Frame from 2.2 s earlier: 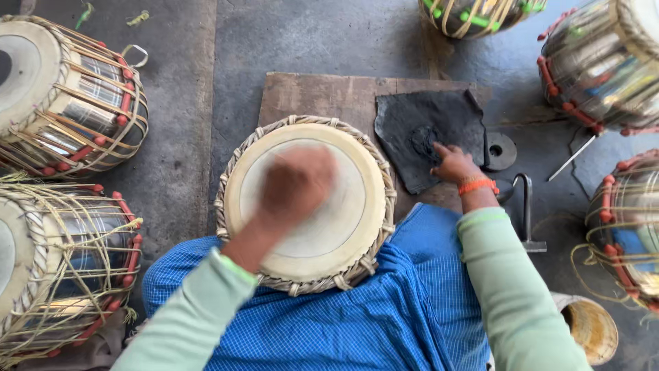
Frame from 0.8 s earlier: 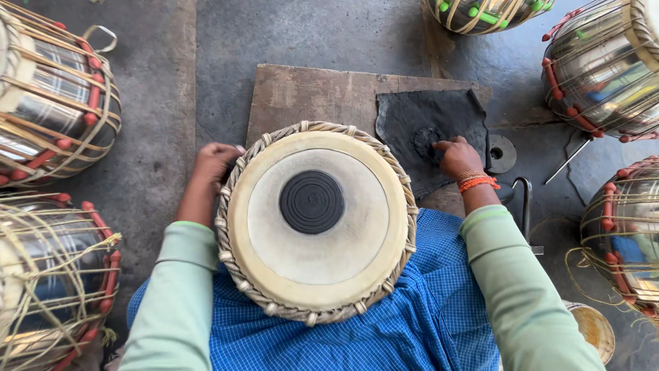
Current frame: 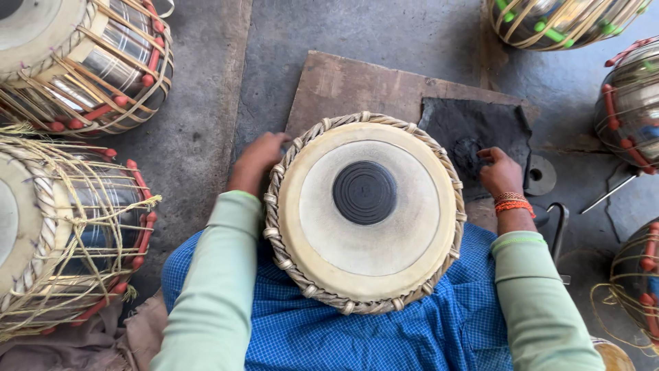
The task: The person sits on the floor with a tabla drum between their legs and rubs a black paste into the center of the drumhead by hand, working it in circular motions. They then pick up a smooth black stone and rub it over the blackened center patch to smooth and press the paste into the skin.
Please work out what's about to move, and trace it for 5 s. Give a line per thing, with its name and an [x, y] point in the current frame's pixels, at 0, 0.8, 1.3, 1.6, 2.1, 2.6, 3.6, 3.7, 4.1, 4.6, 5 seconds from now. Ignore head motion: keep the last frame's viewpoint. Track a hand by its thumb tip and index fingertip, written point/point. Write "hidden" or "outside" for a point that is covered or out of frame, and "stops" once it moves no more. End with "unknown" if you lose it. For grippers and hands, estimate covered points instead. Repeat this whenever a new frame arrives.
left hand: [296, 137]/[296, 132] [408, 241]/[414, 160] [355, 137]/[308, 129] [362, 127]/[363, 104] [365, 134]/[366, 114] [363, 134]/[364, 115] [363, 148]/[364, 105] stops
right hand: [484, 164]/[476, 146] [481, 160]/[473, 143] [413, 229]/[416, 202] [391, 233]/[389, 185] [364, 248]/[362, 198] [363, 250]/[365, 199] [370, 269]/[366, 217] [366, 276]/[363, 220] [363, 271]/[363, 217] [359, 262]/[366, 209] [359, 266]/[367, 210]

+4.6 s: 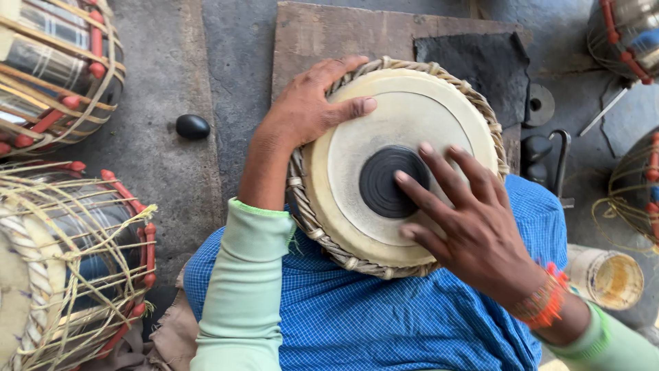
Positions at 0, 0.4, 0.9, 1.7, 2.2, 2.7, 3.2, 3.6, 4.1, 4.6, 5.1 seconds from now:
left hand: [375, 112]/[360, 58] [376, 111]/[359, 58] [361, 109]/[325, 75] [373, 115]/[361, 53] [374, 117]/[360, 52] [375, 117]/[361, 52] [371, 114]/[354, 55] [358, 96]/[322, 49] [370, 116]/[351, 55] stops
right hand: [397, 233]/[394, 176] [397, 238]/[396, 178] [399, 235]/[399, 191] [414, 231]/[411, 178] [416, 234]/[415, 179] [416, 234]/[413, 181] [401, 238]/[406, 186] [446, 180]/[465, 131] [414, 211]/[408, 163] [412, 207]/[407, 160] [416, 214]/[407, 166]

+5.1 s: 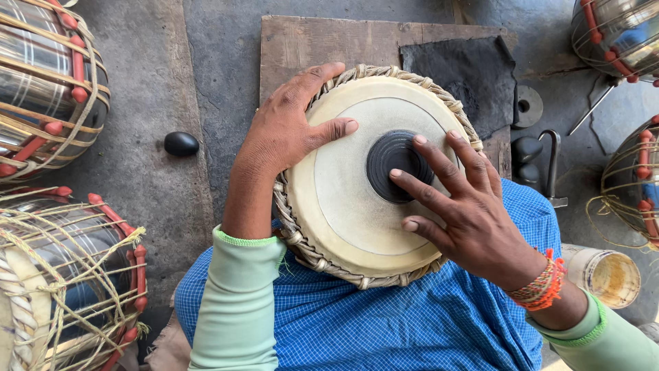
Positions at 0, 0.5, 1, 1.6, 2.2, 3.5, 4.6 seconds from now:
left hand: [357, 131]/[336, 67] [360, 131]/[339, 67] [351, 117]/[320, 60] [357, 121]/[337, 64] [355, 121]/[337, 65] [355, 117]/[338, 68] [336, 140]/[300, 84]
right hand: [407, 226]/[395, 178] [406, 215]/[403, 173] [430, 185]/[435, 136] [390, 212]/[391, 156] [382, 206]/[379, 154] [375, 207]/[365, 159] [427, 181]/[428, 139]

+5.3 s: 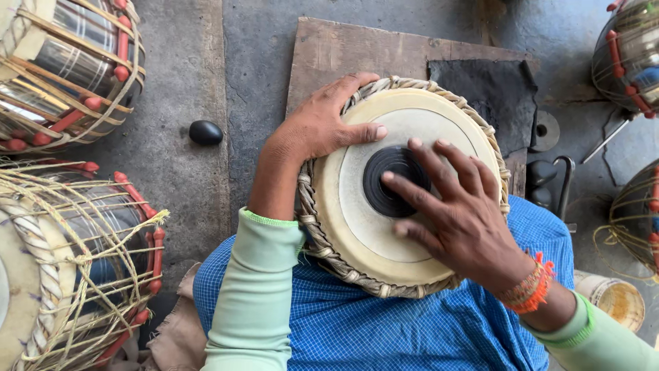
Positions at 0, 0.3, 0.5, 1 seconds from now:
right hand: [398, 230]/[389, 178] [398, 246]/[390, 187] [402, 223]/[397, 171] [390, 233]/[385, 180]

